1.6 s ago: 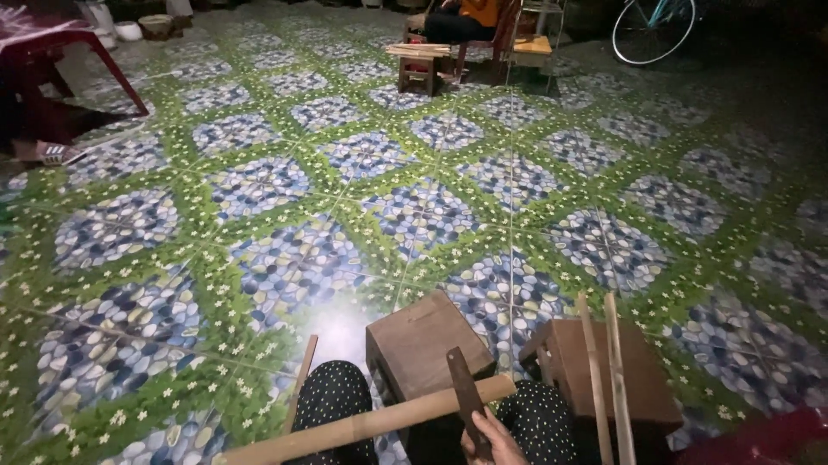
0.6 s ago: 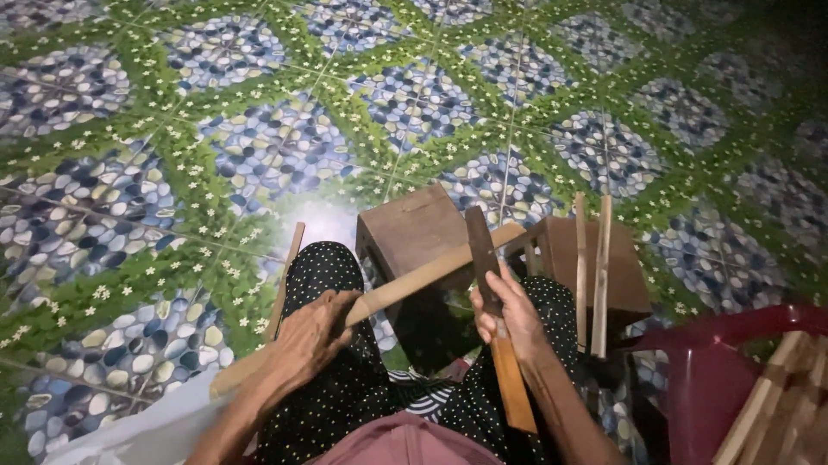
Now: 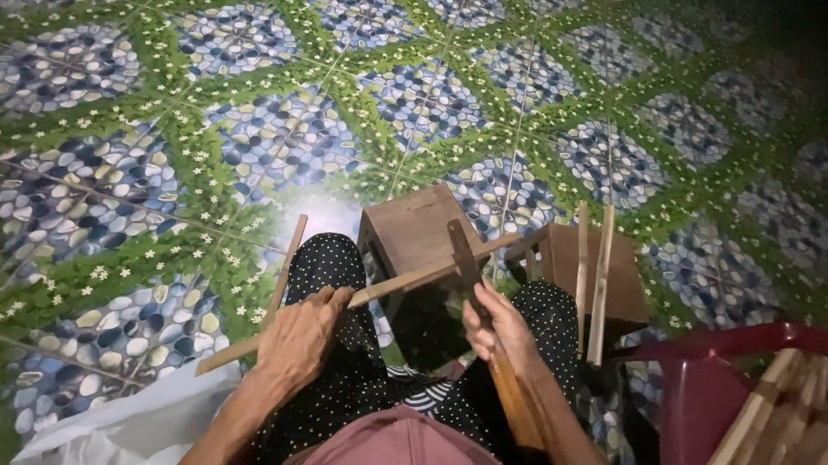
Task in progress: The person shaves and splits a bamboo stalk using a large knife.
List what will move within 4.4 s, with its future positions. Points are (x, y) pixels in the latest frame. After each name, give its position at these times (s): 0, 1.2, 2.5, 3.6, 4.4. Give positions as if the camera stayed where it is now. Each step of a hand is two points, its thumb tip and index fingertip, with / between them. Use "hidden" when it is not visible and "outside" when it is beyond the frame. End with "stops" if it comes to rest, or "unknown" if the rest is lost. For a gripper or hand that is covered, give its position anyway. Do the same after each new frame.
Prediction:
split bamboo strip: (362, 297) (409, 284) (397, 295) (391, 235) (390, 228)
large knife with orange handle: (490, 331) (484, 348) (528, 297) (473, 288) (462, 287)
left hand: (326, 308)/(344, 285) (339, 318)/(337, 315) (310, 377)/(328, 340) (359, 234)/(349, 219) (354, 230)/(346, 222)
right hand: (483, 289)/(468, 280) (467, 310)/(439, 280) (522, 244)/(508, 222) (465, 271)/(463, 272) (460, 264)/(459, 270)

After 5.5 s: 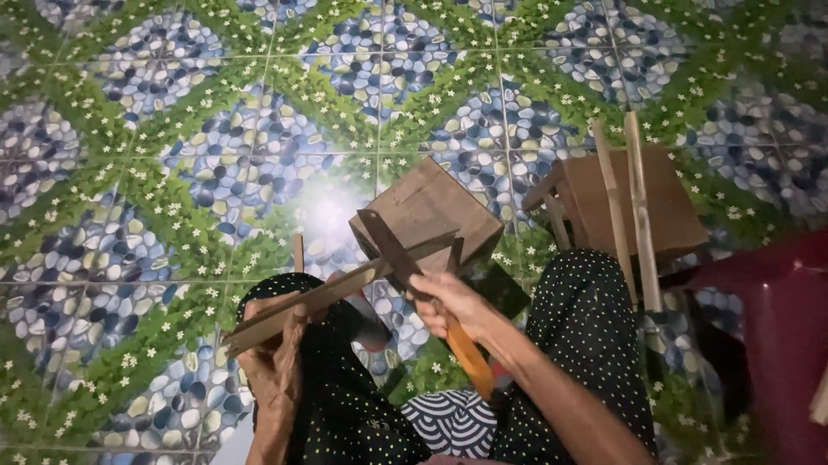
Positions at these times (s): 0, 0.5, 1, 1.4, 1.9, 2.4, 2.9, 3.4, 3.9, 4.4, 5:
split bamboo strip: (342, 287) (344, 288) (361, 276) (416, 220) (336, 257) (355, 265) (352, 266) (353, 264) (360, 273) (361, 279) (366, 277)
large knife with orange handle: (430, 304) (427, 301) (431, 292) (470, 238) (464, 301) (474, 267) (458, 272) (450, 275) (464, 283) (478, 287) (457, 280)
left hand: (304, 307)/(298, 302) (308, 312)/(304, 304) (340, 327)/(322, 284) (364, 288)/(366, 258) (323, 255)/(319, 250) (354, 267)/(349, 262) (353, 274)/(352, 261) (353, 267)/(353, 261) (363, 272)/(371, 269) (366, 277)/(374, 271) (368, 278)/(375, 266)
right hand: (415, 281)/(413, 295) (419, 300)/(404, 261) (389, 264)/(386, 255) (471, 193)/(455, 199) (475, 267)/(489, 268) (467, 235)/(465, 245) (449, 241)/(448, 253) (433, 241)/(437, 253) (446, 255)/(451, 274) (458, 254)/(462, 270) (451, 287)/(439, 258)

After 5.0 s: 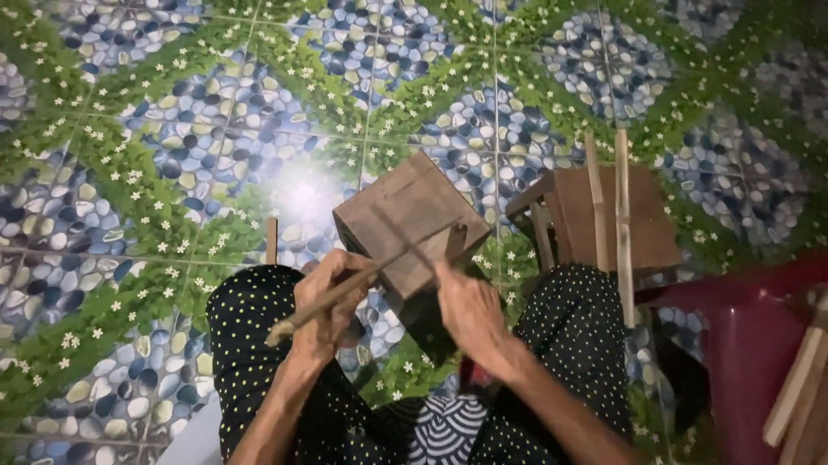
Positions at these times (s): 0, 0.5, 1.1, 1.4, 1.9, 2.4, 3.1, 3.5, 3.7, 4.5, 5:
split bamboo strip: (364, 276) (366, 278) (366, 279) (366, 281) (362, 283) (365, 287) (350, 262) (364, 266) (365, 276) (358, 281) (351, 277)
large knife with orange handle: (450, 284) (463, 280) (455, 283) (464, 271) (468, 267) (478, 250) (488, 268) (499, 280) (485, 287) stops
left hand: (366, 279)/(375, 265) (373, 288)/(377, 277) (367, 280)/(380, 275) (365, 284)/(382, 269) (368, 289)/(375, 280) (377, 286)/(380, 276) (361, 263)/(357, 248) (366, 275)/(366, 267) (370, 280)/(373, 274) (356, 273)/(373, 273) (349, 275)/(361, 268)
right hand: (445, 291)/(434, 260) (457, 282)/(451, 262) (448, 284)/(441, 266) (457, 273)/(454, 259) (461, 270)/(457, 252) (468, 259)/(472, 249) (487, 245)/(489, 240) (494, 257)/(493, 252) (481, 262)/(479, 259) (473, 259)/(473, 271) (470, 254)/(472, 266)

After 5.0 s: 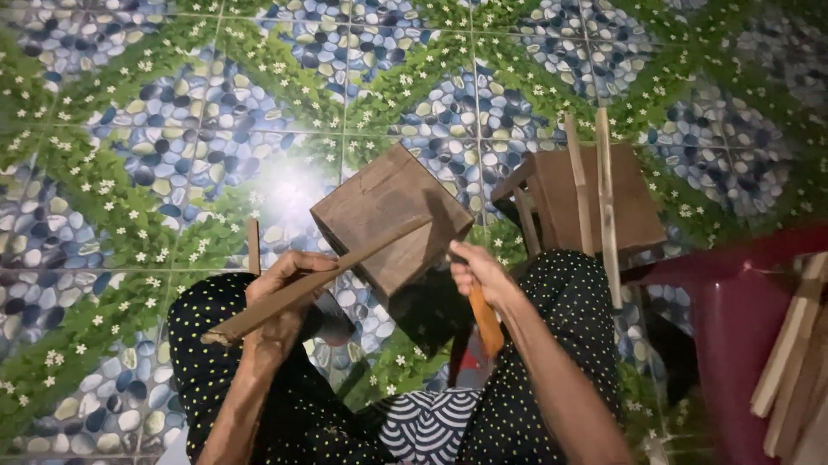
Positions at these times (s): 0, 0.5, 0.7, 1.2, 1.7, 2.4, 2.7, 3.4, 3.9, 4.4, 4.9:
split bamboo strip: (323, 275) (323, 275) (322, 276) (322, 274) (319, 265) (318, 260) (314, 261) (307, 260) stops
large knife with orange handle: (467, 275) (454, 276) (447, 283) (455, 272) (448, 272) (438, 274) (432, 275) (458, 270) (450, 273) (425, 284) (423, 280)
left hand: (321, 273)/(334, 266) (330, 275)/(335, 266) (322, 277)/(336, 268) (328, 274)/(334, 264) (330, 265)/(324, 257) (321, 264)/(319, 243) (314, 264)/(311, 243) (330, 264)/(299, 247) (320, 259)/(287, 245) (319, 253)/(293, 253) (316, 248)/(292, 255)
right hand: (452, 242)/(455, 253) (437, 243)/(439, 258) (431, 250)/(434, 266) (440, 238)/(438, 252) (432, 243)/(432, 259) (421, 245)/(425, 258) (418, 246)/(424, 255) (446, 243)/(444, 251) (437, 244)/(435, 256) (411, 252)/(413, 265) (408, 248)/(413, 261)

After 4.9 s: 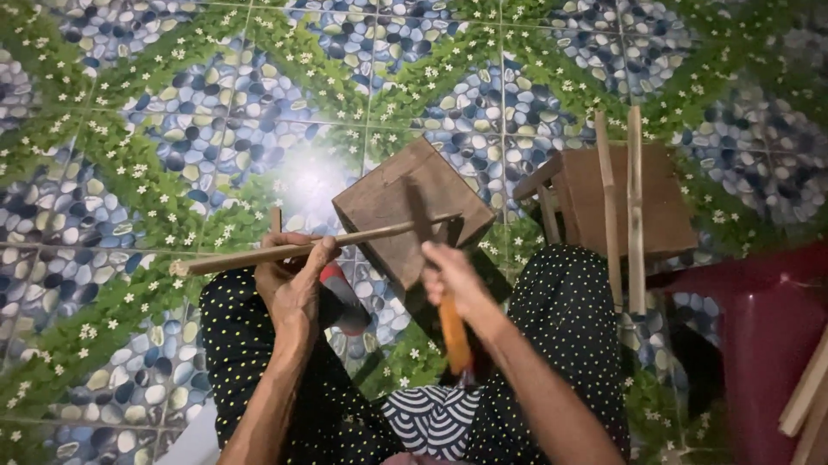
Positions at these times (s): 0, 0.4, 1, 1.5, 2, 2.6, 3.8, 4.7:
large knife with orange handle: (440, 274) (445, 268) (435, 282) (450, 270) (466, 269) (426, 285) (423, 271) (466, 264)
left hand: (336, 236)/(312, 242) (333, 234)/(312, 243) (327, 233)/(309, 243) (328, 232)/(310, 243) (322, 233)/(303, 241) (325, 229)/(305, 236) (336, 234)/(332, 250) (339, 248)/(342, 260)
right hand: (426, 242)/(431, 255) (434, 239)/(433, 253) (421, 249)/(423, 262) (442, 240)/(440, 255) (463, 241)/(458, 253) (407, 254)/(411, 271) (406, 239)/(411, 252) (451, 234)/(451, 249)

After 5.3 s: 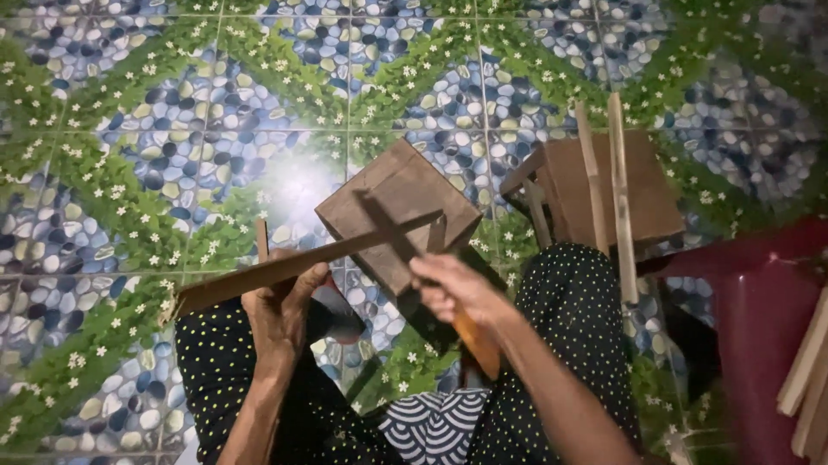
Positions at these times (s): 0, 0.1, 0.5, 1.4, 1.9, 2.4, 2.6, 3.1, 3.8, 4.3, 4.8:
split bamboo strip: (310, 258) (312, 265) (313, 279) (301, 253) (304, 254) (293, 260) (295, 253) stops
large knife with orange handle: (431, 284) (455, 267) (461, 266) (448, 276) (451, 279) (456, 277) (459, 272) (458, 261) (437, 273) (446, 270) (425, 279)
left hand: (334, 261)/(321, 274) (338, 269)/(329, 270) (344, 275)/(342, 269) (332, 259)/(324, 254) (336, 261)/(325, 258) (325, 266)/(325, 259) (334, 258)/(325, 252) (286, 239)/(280, 242) (279, 235)/(269, 245) (282, 236)/(276, 245) (282, 235)/(278, 245)
right hand: (409, 258)/(416, 275) (437, 237)/(441, 253) (445, 239)/(446, 252) (428, 245)/(434, 262) (430, 250)/(436, 267) (440, 247)/(440, 260) (446, 241)/(443, 254) (447, 234)/(443, 245) (425, 242)/(425, 252) (433, 239)/(436, 248) (411, 245)/(414, 258)

